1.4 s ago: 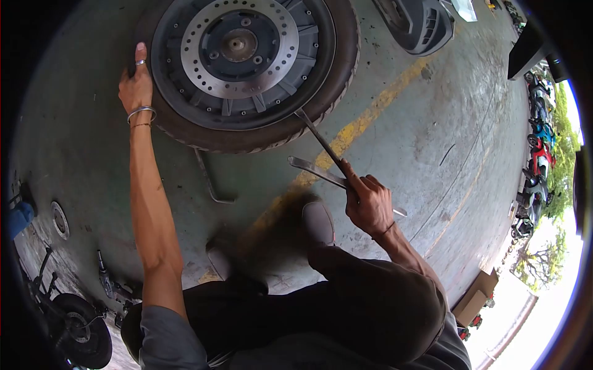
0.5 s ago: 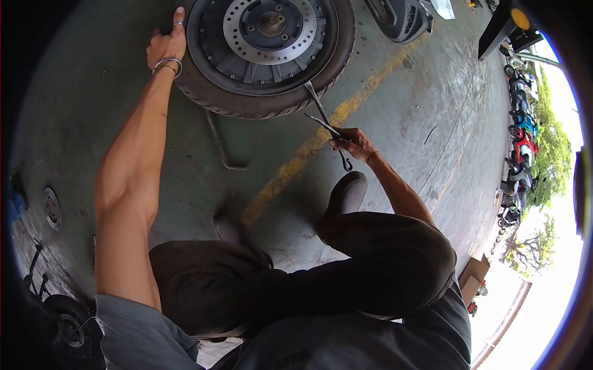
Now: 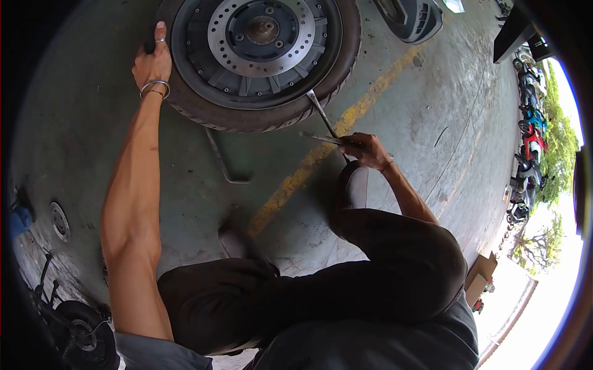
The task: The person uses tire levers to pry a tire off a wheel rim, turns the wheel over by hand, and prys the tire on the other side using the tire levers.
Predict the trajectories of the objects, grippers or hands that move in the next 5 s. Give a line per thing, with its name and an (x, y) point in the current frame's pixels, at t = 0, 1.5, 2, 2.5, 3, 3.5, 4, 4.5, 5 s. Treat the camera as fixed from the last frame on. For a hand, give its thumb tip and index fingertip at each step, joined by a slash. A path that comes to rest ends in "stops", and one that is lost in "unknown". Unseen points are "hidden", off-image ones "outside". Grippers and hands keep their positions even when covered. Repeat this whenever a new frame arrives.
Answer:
scooter wheel with tire and brake disc: (258, 35) (251, 52) (255, 38) (256, 40) (256, 53) (261, 30) (258, 32) (257, 41) (261, 29)
wide flat steel tire lever: (345, 143) (349, 98) (383, 111) (387, 90) (367, 72) (398, 82) (388, 90) (380, 54) (383, 55)
left hand: (162, 24)/(141, 47) (154, 30)/(141, 52) (156, 30)/(137, 50) (157, 25)/(140, 43) (152, 30)/(141, 46) (163, 16)/(139, 39) (157, 21)/(140, 43) (160, 22)/(145, 40) (166, 12)/(143, 36)
right hand: (343, 150)/(341, 138) (346, 99)/(353, 104) (359, 94)/(372, 112) (379, 80)/(384, 94) (367, 73)/(371, 77) (375, 69)/(384, 83) (384, 87)/(388, 99) (380, 53)/(386, 59) (376, 55)/(382, 62)

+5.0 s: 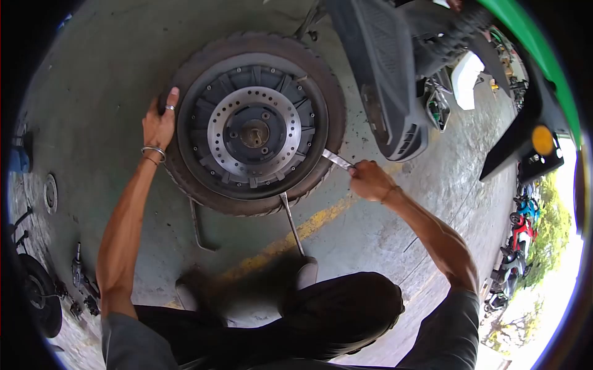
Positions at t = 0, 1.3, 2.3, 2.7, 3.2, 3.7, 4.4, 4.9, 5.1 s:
wide flat steel tire lever: (359, 172) (344, 206) (338, 213) (337, 198) (333, 187) (364, 197) (352, 173) (358, 179) (386, 198)
right hand: (352, 172)/(358, 178) (333, 196)/(340, 207) (334, 206)/(337, 214) (333, 196)/(337, 199) (331, 189)/(334, 189) (364, 202)/(363, 204) (344, 168)/(351, 176) (347, 170)/(352, 178) (374, 188)/(378, 192)

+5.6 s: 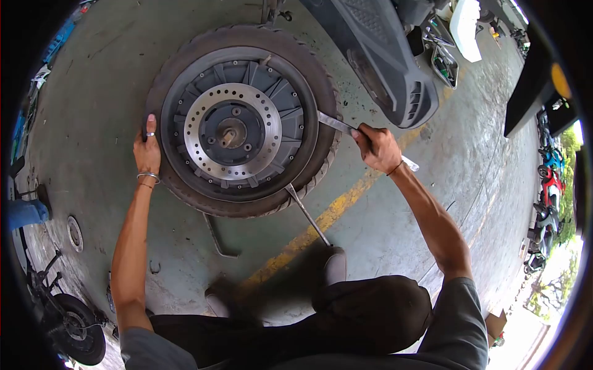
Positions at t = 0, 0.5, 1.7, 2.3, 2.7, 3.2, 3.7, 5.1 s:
scooter wheel with tire and brake disc: (241, 126) (241, 124) (237, 123) (242, 115) (240, 117) (243, 124) (240, 118) (235, 114)
wide flat steel tire lever: (369, 138) (353, 129) (395, 233) (372, 190) (355, 180) (339, 159) (401, 168) (369, 138)
thin dark tire lever with spoon tip: (309, 217) (309, 217) (376, 225) (349, 266) stops
left hand: (151, 117)/(145, 125) (151, 116)/(146, 122) (154, 140)/(144, 148) (156, 102)/(147, 115) (155, 106)/(143, 119) (156, 104)/(143, 119) (154, 106)/(141, 119) (162, 150)/(158, 156)
right hand: (356, 133)/(363, 139) (344, 124)/(352, 133) (387, 235)/(387, 234) (363, 192)/(367, 186) (344, 182)/(349, 178) (330, 159)/(341, 158) (382, 166)/(391, 169) (355, 119)/(362, 133)

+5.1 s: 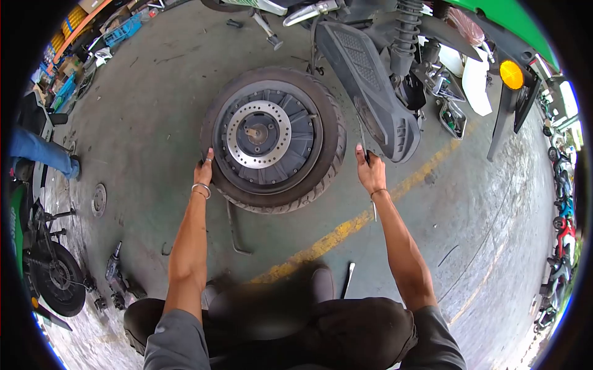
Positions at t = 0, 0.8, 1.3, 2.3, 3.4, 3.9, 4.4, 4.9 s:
scooter wheel with tire and brake disc: (271, 139) (283, 161) (295, 163) (295, 160) (290, 151) (289, 156) (291, 149) (289, 150)
wide flat steel tire lever: (368, 164) (345, 228) (350, 251) (361, 234) (350, 234) (349, 221) (352, 221) (375, 198)
left hand: (211, 148)/(203, 156) (218, 136)/(211, 135) (271, 104)/(251, 87) (271, 97)/(244, 87) (256, 91)/(235, 87) (250, 95)/(233, 92) (251, 94)/(233, 92) (241, 99)/(227, 105)
right hand: (357, 147)/(364, 161) (335, 211)/(344, 193) (341, 243)/(340, 236) (354, 230)/(356, 230) (345, 229)/(349, 236) (344, 223)/(349, 225) (344, 223)/(349, 225) (370, 197)/(375, 205)

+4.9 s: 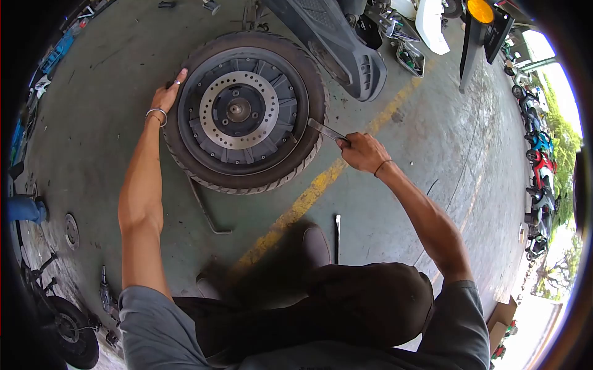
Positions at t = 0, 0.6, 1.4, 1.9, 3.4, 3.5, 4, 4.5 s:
wide flat steel tire lever: (349, 142) (354, 152) (350, 135) (314, 187) (343, 155) (352, 162) (354, 190) (354, 190)
left hand: (183, 71)/(171, 83) (181, 77)/(168, 87) (183, 140)/(175, 146) (175, 105)/(166, 116) (177, 74)/(161, 89) (175, 74)/(160, 90) (161, 76)/(161, 93) (162, 76)/(167, 103)
right hand: (344, 141)/(350, 149) (332, 132)/(345, 135) (331, 119)/(345, 129) (305, 155)/(308, 158) (325, 138)/(337, 147) (330, 142)/(343, 155) (332, 89)/(325, 103) (335, 99)/(332, 113)

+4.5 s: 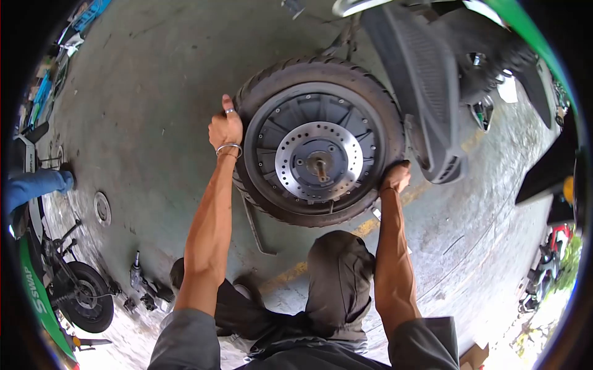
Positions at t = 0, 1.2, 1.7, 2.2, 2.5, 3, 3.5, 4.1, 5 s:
scooter wheel with tire and brake disc: (318, 146) (325, 147) (322, 143) (326, 148) (325, 148) (325, 149) (321, 152) (321, 214) (297, 174)
left hand: (228, 96)/(230, 121) (330, 50)/(309, 55) (328, 51)/(302, 59) (332, 50)/(301, 55) (339, 50)/(309, 50) (235, 84)/(231, 86) (228, 86)/(222, 95) (201, 185)/(212, 176) (206, 99)/(219, 99)
right hand: (409, 164)/(400, 170) (415, 130)/(410, 132) (403, 131)/(404, 130) (405, 125)/(407, 123) (398, 127)/(396, 127) (416, 162)/(389, 173) (408, 163)/(389, 171) (450, 192)/(433, 192) (381, 192)/(375, 173)

